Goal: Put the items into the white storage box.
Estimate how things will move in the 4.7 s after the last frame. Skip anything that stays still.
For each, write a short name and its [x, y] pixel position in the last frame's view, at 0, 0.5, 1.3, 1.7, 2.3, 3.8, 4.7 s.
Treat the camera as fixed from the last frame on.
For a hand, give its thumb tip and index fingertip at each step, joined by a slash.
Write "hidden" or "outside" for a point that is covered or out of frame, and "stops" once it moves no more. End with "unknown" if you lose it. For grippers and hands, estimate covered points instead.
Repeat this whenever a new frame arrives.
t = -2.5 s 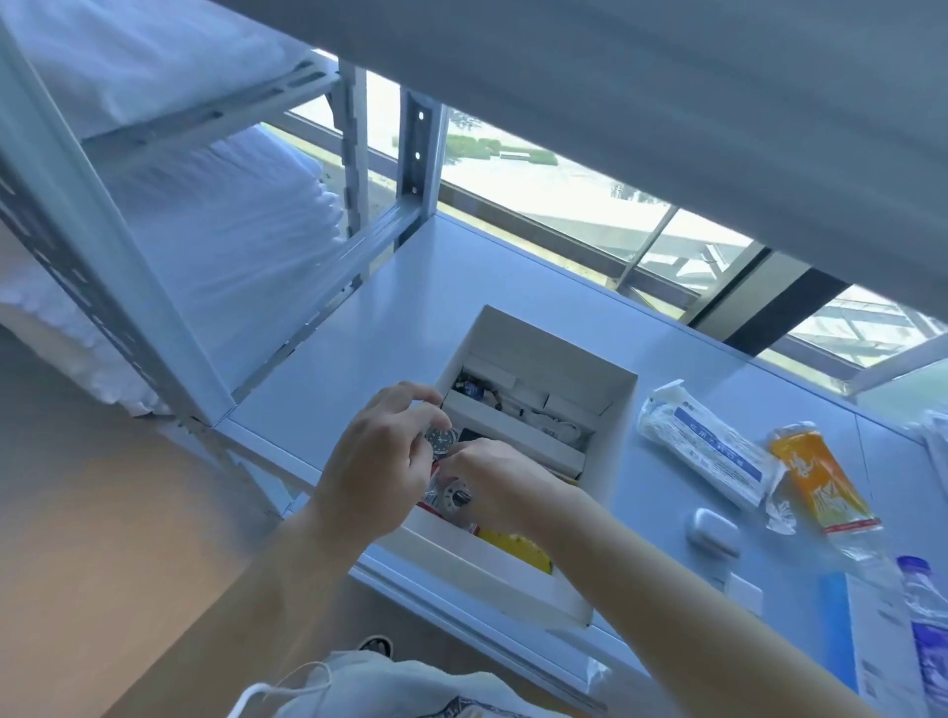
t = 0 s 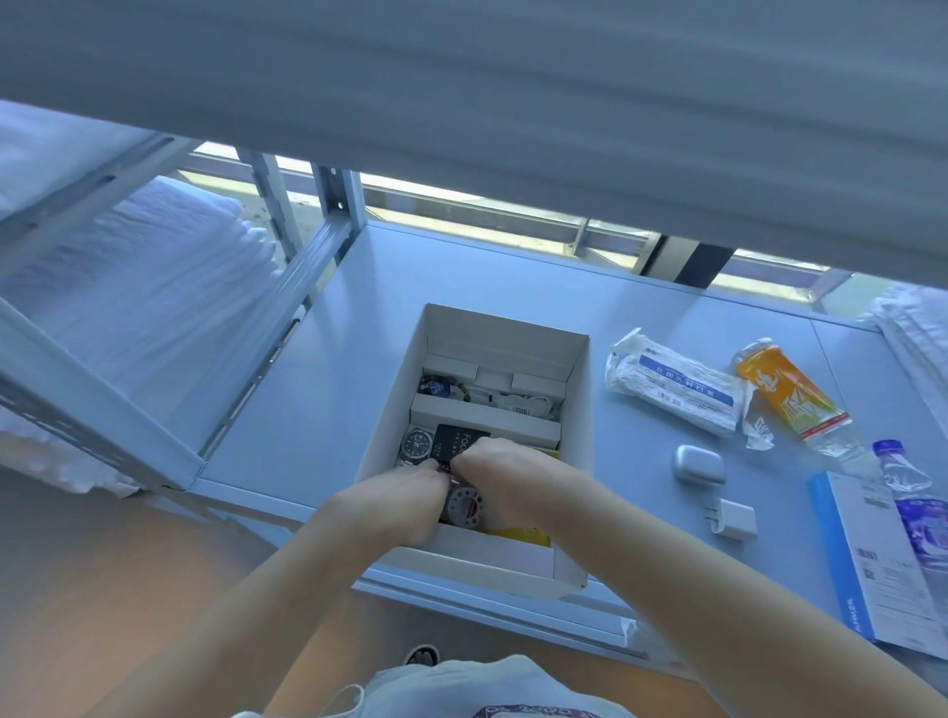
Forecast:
white earbud case: [699, 465] [699, 465] [699, 465] [699, 465] [719, 472] [446, 442] [423, 475]
white charger plug: [735, 520] [735, 520] [735, 520] [743, 531] [756, 550] [531, 402] [424, 438]
right hand: [478, 506]/[477, 487] [485, 484]/[455, 500] [612, 459]/[598, 435] [725, 512]/[709, 481] [775, 554]/[767, 558] [528, 427]/[531, 401] [452, 418]/[438, 430]

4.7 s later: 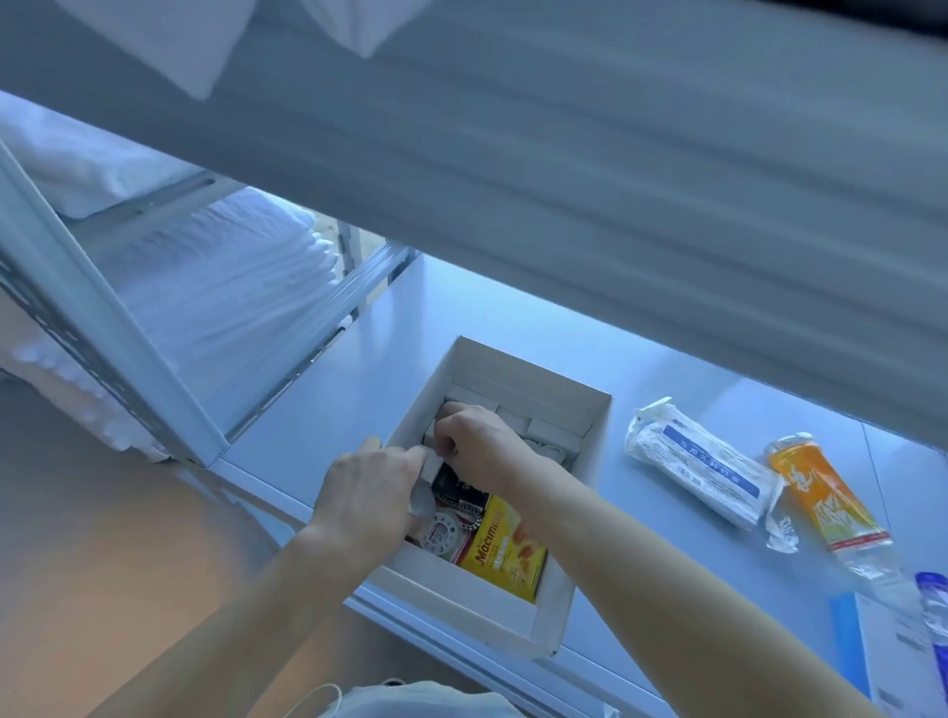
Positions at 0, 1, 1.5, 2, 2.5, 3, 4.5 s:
white earbud case: [421, 500] [415, 510] [416, 519] [426, 523] stops
white and blue mask packet: [708, 466] [708, 466] [708, 466] [708, 466] [708, 466] [708, 466] [703, 522]
left hand: [417, 509]/[405, 485] [365, 481]/[402, 479] [369, 482]/[405, 484] [419, 472]/[442, 467] [537, 480]/[563, 475] [665, 526]/[697, 510] [693, 611]/[717, 564]
right hand: [461, 450]/[445, 459] [435, 536]/[422, 490] [426, 548]/[452, 510] [514, 468]/[510, 478] [616, 503]/[606, 475] [734, 568]/[726, 542] [726, 616]/[714, 529]

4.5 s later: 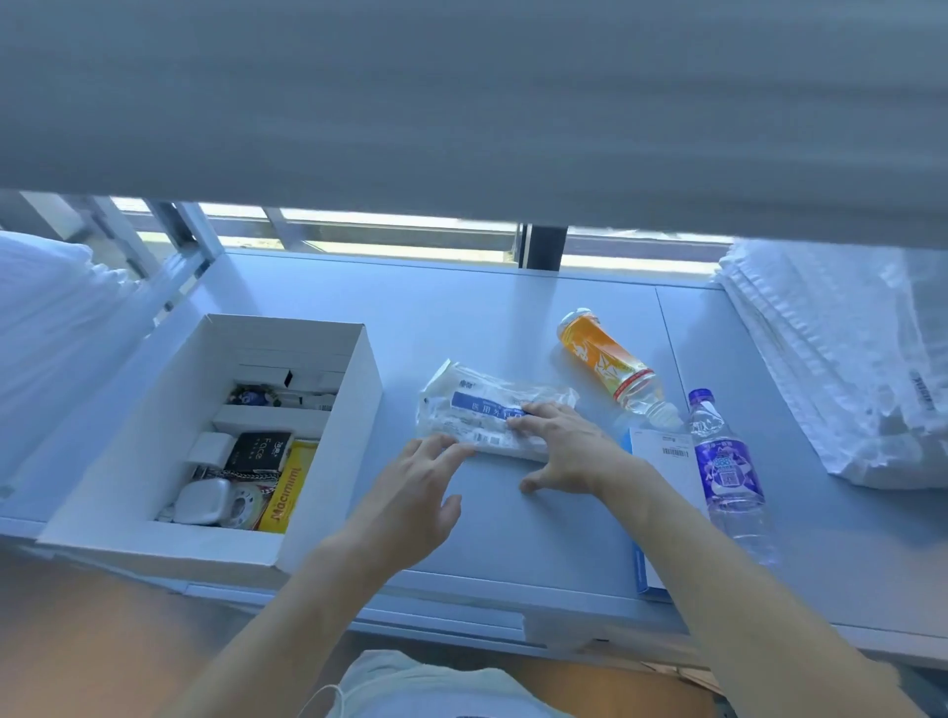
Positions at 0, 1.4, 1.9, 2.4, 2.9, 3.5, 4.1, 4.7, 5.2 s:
white and blue mask packet: [493, 413] [485, 513] [231, 439] [212, 460] [238, 480] [248, 483] [248, 481] [236, 471] [236, 471]
left hand: [459, 489]/[476, 441] [437, 547]/[489, 444] unknown
right hand: [519, 486]/[508, 416] [504, 564]/[507, 478] [254, 494]/[257, 421] [231, 498]/[237, 448] [247, 522]/[276, 469] [283, 526]/[302, 451] [294, 519]/[309, 450] [289, 448]/[313, 402] [457, 468]/[481, 427]

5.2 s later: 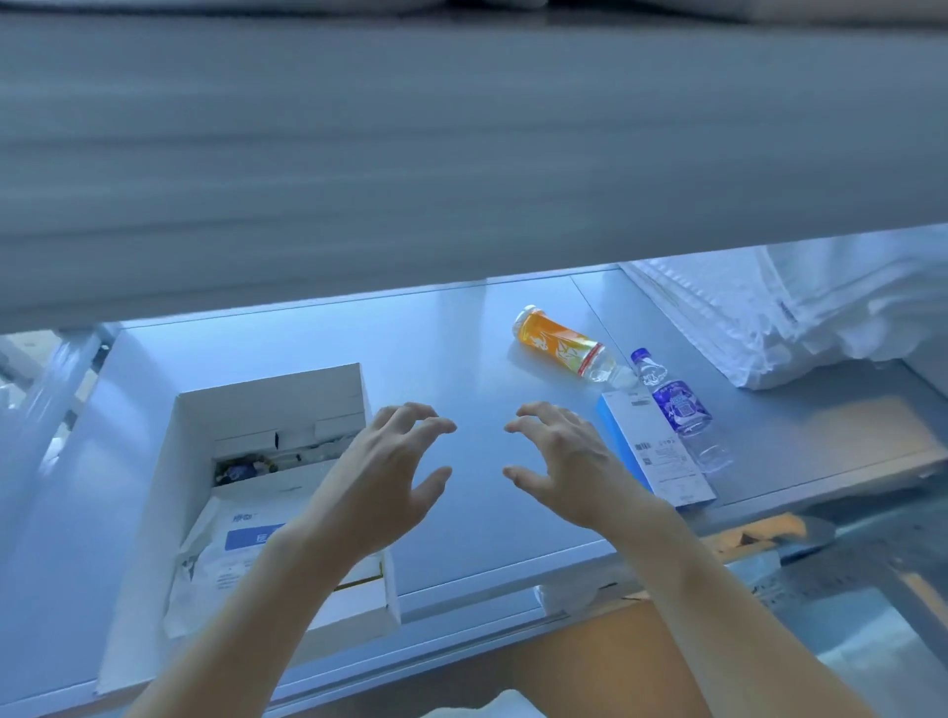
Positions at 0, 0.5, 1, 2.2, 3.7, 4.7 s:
white and blue Anker box: [656, 449] [651, 447] [622, 444] [567, 494] [590, 502] [626, 483]
left hand: [447, 462]/[450, 423] [597, 465]/[606, 431] [605, 481]/[611, 449] [562, 522]/[562, 464] [571, 539]/[567, 455] [595, 518]/[609, 457]
right hand: [506, 463]/[509, 424] [659, 479]/[672, 445] [637, 484]/[633, 445] [611, 503]/[573, 477] [641, 532]/[623, 463] [665, 520]/[662, 450]

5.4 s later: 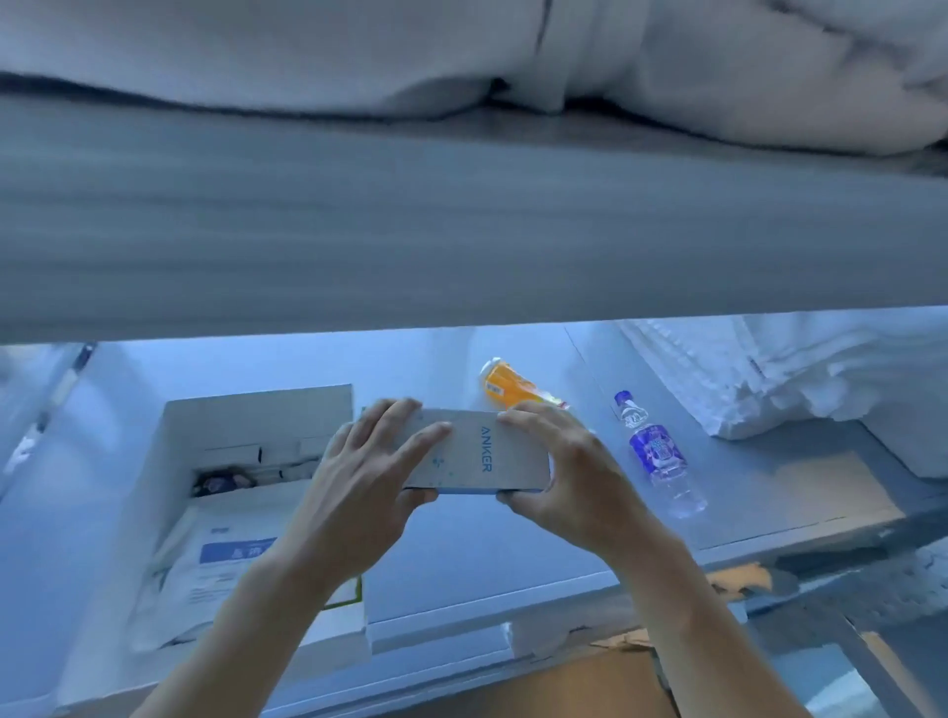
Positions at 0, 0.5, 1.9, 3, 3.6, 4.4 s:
white and blue Anker box: [462, 450] [288, 439] [294, 458] [229, 463] stops
orange-label drink bottle: [518, 391] [518, 391] [518, 391] [526, 399] [512, 430] [540, 516]
left hand: [432, 494]/[442, 423] [232, 490]/[227, 418] [253, 496]/[250, 467] [458, 477]/[464, 436] [494, 493]/[500, 453] [515, 520]/[535, 479]
right hand: [502, 492]/[503, 414] [307, 473]/[296, 409] [307, 483]/[308, 442] [539, 435]/[554, 396] [548, 462]/[538, 423] [576, 552]/[567, 500]

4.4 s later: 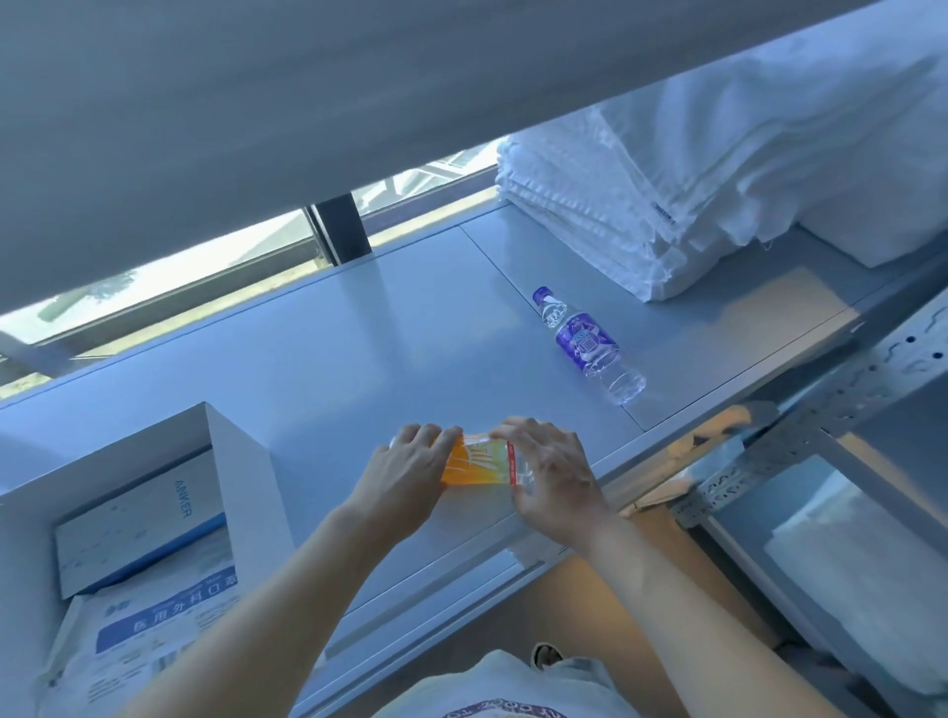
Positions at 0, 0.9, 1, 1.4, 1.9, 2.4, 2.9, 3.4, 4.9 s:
orange-label drink bottle: [474, 460] [224, 493] [160, 517] [14, 649] outside outside outside outside hidden
purple-label water bottle: [588, 345] [588, 345] [588, 345] [588, 345] [588, 345] [588, 345] [588, 345] [588, 345] [545, 358]
left hand: [447, 474]/[457, 424] [238, 528]/[205, 455] [192, 549]/[154, 477] [90, 677]/[5, 620] [58, 709]/outside [33, 711]/[59, 695] [41, 675]/[50, 654] [246, 506]/[244, 465] [519, 426]/[516, 395]
right hand: [517, 484]/[494, 436] [353, 442]/[269, 418] [305, 451]/[212, 436] [157, 539]/[48, 564] [84, 589]/outside [95, 606]/[1, 616] [139, 552]/[36, 554] [298, 450]/[271, 414] [575, 393]/[569, 349]

